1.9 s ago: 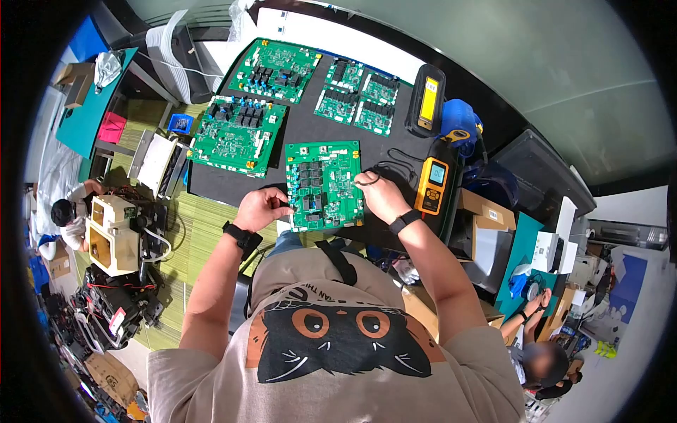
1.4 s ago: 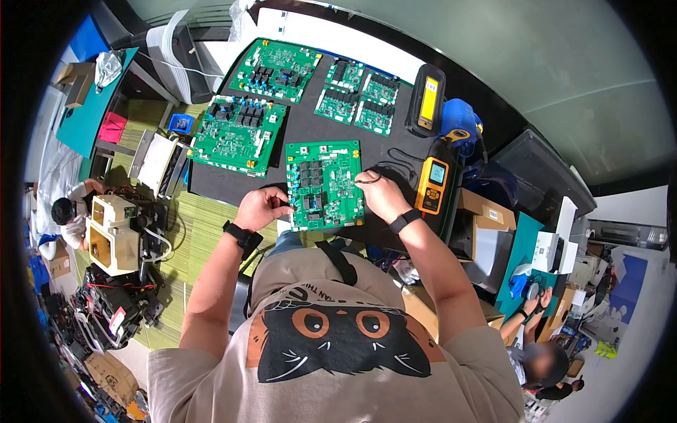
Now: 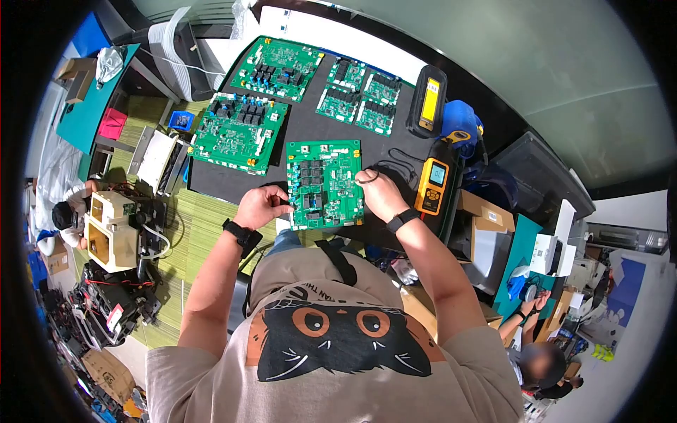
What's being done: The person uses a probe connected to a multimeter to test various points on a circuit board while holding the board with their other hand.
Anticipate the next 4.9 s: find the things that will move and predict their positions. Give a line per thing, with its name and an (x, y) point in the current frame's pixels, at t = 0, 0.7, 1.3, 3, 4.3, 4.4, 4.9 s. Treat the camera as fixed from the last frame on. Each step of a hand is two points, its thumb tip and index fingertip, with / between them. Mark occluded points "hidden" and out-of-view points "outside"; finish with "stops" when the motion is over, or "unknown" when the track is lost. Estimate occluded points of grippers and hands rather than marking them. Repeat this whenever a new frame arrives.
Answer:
black test probe with cable: (365, 182) (364, 180) (364, 179) (367, 186) (372, 195) (372, 192) (370, 184)
right hand: (363, 183)/(361, 182) (360, 181)/(360, 181) (360, 184)/(362, 183) (360, 189)/(366, 187) (367, 195)/(370, 195) (364, 192)/(369, 194) (363, 183)/(370, 189)

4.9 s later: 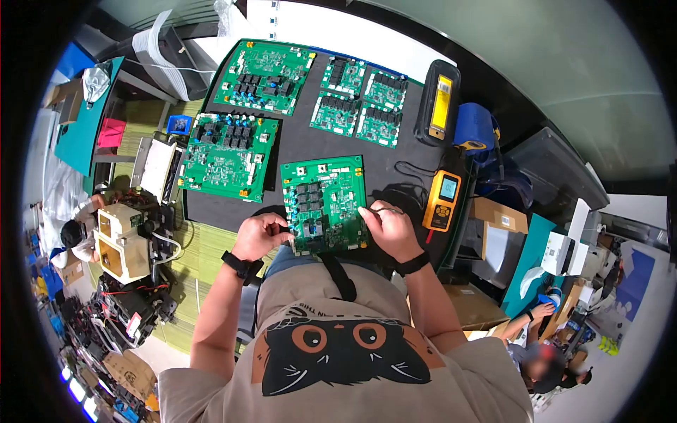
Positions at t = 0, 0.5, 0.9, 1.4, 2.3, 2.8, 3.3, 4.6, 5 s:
black test probe with cable: (372, 211) (373, 227) (365, 238) (364, 239) (355, 242) stops
right hand: (365, 212)/(374, 216) (366, 229)/(371, 229) (359, 242)/(359, 237) (357, 241)/(355, 235) (349, 246)/(348, 242) stops

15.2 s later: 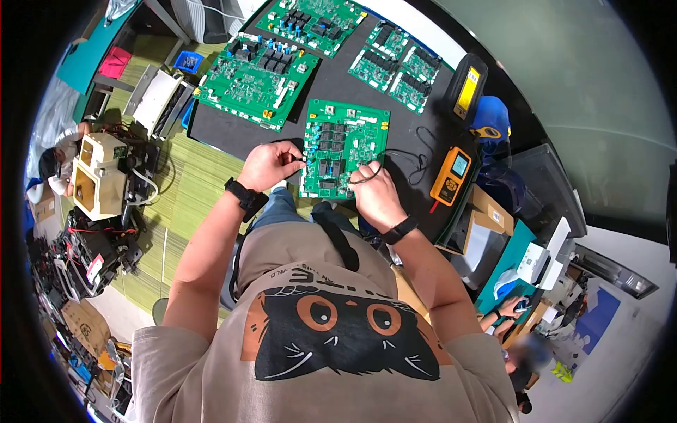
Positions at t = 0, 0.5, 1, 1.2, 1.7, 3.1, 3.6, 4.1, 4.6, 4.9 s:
black test probe with cable: (359, 182) (359, 179) (359, 179) (359, 178) (359, 178) (361, 194) stops
right hand: (357, 185)/(357, 185) (357, 184)/(357, 184) (357, 185)/(356, 181) (357, 185)/(356, 183) (355, 185)/(355, 182) (352, 194)/(357, 196) (349, 195)/(354, 198) stops

